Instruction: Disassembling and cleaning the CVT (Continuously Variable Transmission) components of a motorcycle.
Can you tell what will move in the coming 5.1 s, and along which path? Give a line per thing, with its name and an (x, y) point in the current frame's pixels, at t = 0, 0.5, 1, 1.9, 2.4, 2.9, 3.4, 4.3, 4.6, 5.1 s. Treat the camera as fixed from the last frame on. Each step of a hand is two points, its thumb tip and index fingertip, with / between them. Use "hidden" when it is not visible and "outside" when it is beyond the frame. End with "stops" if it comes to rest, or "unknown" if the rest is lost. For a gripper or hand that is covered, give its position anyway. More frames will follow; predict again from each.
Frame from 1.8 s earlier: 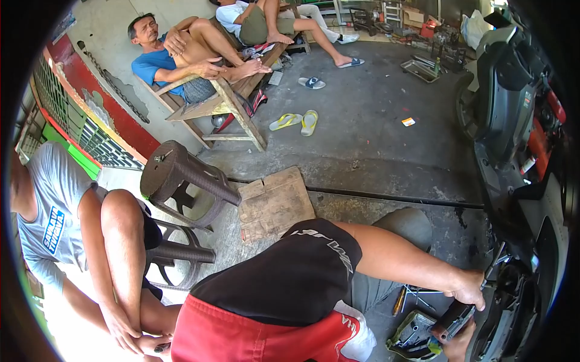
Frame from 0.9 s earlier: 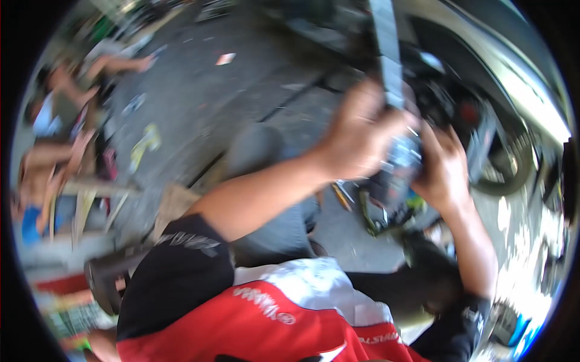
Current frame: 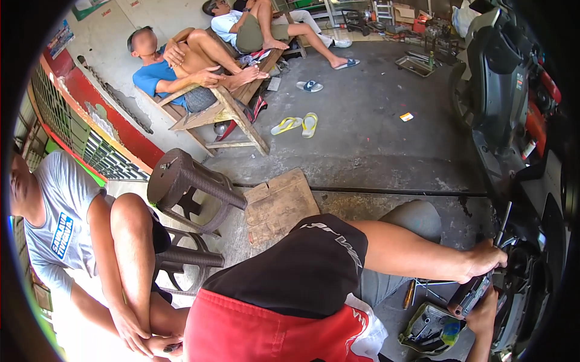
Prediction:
cordless impact driver with long socket: (471, 295) (469, 295) (472, 292) (473, 296) (481, 313) outside outside stops
left hand: (503, 263)/(499, 260) (501, 267)/(499, 260) (496, 278)/(502, 246) (480, 303)/(487, 290) (472, 325)/(473, 310) outside (488, 351)/(480, 358) (494, 349)/(486, 355) (491, 354)/(484, 358) (491, 350)/(484, 355)
right hand: (457, 304)/(475, 280) (457, 307)/(474, 282) (467, 296)/(481, 278) (479, 305)/(498, 280) (466, 329)/(493, 300) outside outside (456, 361)/(466, 357) outside/(458, 361) outside

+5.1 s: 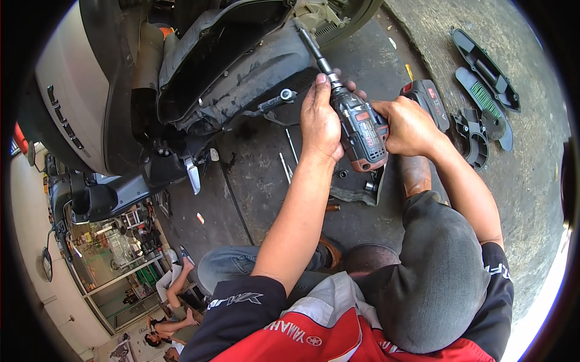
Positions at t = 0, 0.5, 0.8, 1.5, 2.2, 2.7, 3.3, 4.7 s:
cordless impact driver with long socket: (361, 129) (361, 132) (359, 133) (361, 131) (363, 130) (366, 132) (367, 132) (125, 335)
left hand: (320, 75)/(341, 73) (322, 75)/(342, 73) (322, 76)/(343, 73) (336, 83)/(349, 87) (339, 78)/(349, 82) (342, 79)/(351, 84) (343, 81)/(353, 87) (166, 330)/(145, 298)
right hand: (387, 135)/(374, 118) (390, 137)/(380, 121) (388, 138)/(377, 120) (385, 136)/(371, 111) (387, 133)/(377, 119) (388, 133)/(381, 120) (389, 135)/(383, 122) (83, 338)/(77, 314)

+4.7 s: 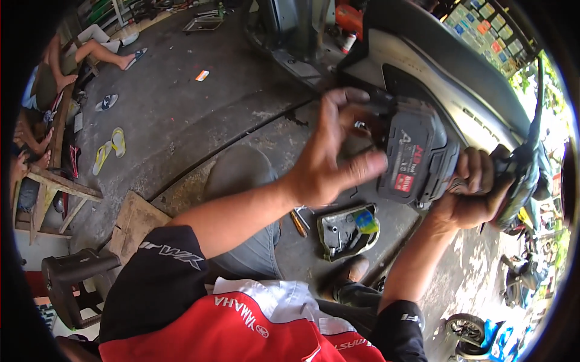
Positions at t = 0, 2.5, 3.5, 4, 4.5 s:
cordless impact driver with long socket: (471, 167) (425, 243) (343, 222) (364, 182) (374, 176)
left hand: (382, 164)/(356, 92) (317, 104)/(333, 89) (356, 188)/(357, 197) (377, 154)/(376, 156) (389, 143)/(391, 146)
right hand: (514, 182)/(506, 146) (421, 234)/(446, 205) (329, 230)/(337, 219) (345, 185)/(356, 179) (341, 175)/(351, 172)

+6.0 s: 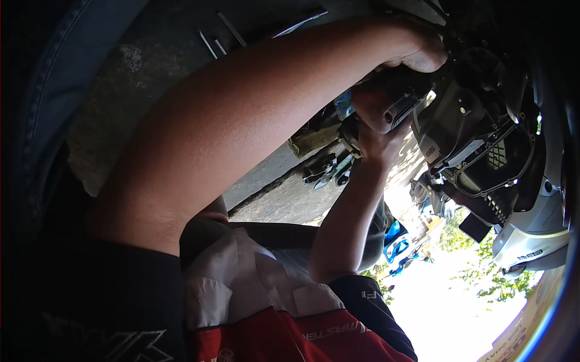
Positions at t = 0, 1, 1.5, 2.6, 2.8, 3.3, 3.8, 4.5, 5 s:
cordless impact driver with long socket: (390, 102) (389, 130) (384, 134) (326, 222) (331, 227) (334, 208) (354, 185) (353, 152) (357, 151)
left hand: (437, 59)/(425, 70) (431, 102)/(414, 90) (431, 99)/(412, 96) (353, 135)/(344, 132) (352, 155)/(349, 151) (351, 134)/(344, 134) (384, 128)/(376, 124) (415, 117)/(406, 105) (410, 113)/(406, 110)
right hand: (366, 95)/(385, 86) (355, 128)/(380, 121) (353, 128)/(378, 116) (291, 182)/(311, 159) (292, 180)/(315, 158) (296, 172)/(320, 148) (320, 163)/(346, 136) (341, 149)/(350, 140) (336, 145)/(358, 131)

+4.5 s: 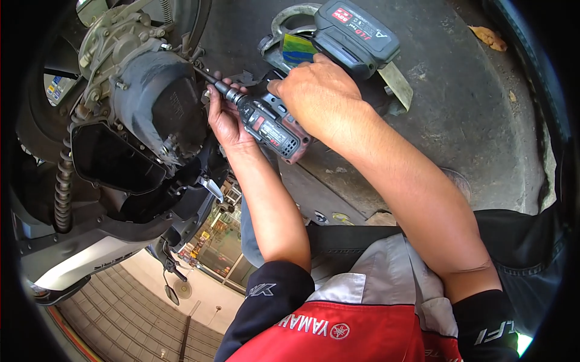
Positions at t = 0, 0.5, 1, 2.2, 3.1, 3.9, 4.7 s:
cordless impact driver with long socket: (275, 127) (272, 112) (274, 114) (294, 212) (360, 171) (300, 193) (300, 193)
left hand: (207, 89)/(217, 74) (209, 70)/(216, 72) (220, 79)/(240, 67) (297, 123)/(311, 121) (296, 130)/(295, 122) (215, 165)/(209, 173) (207, 85)/(202, 81)
right hand: (299, 98)/(285, 92) (310, 86)/(277, 70) (315, 83)/(286, 70) (370, 158)/(358, 134) (411, 127)/(390, 97) (290, 70)/(297, 57) outside

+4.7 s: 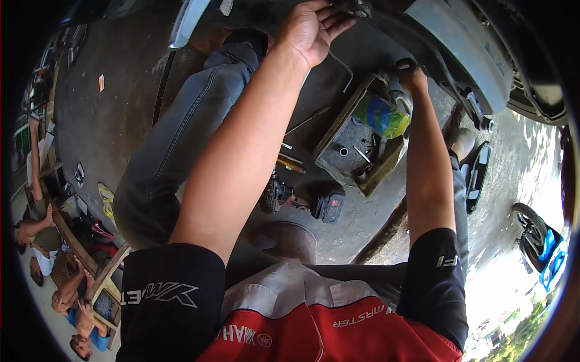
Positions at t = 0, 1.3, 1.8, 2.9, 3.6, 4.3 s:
small gray plastic cover: hidden hidden (378, 102) (356, 148) (349, 145) (349, 145)
left hand: (321, 1)/(337, 2) (372, 29)/(376, 29) (340, 156)/(334, 152) (280, 3)/(294, 5) (257, 4)/outside (443, 42)/(431, 27)
right hand: (394, 65)/(400, 64) (416, 69)/(419, 57) (403, 117)/(400, 108) (367, 139)/(375, 128) outside (513, 121)/(504, 102)

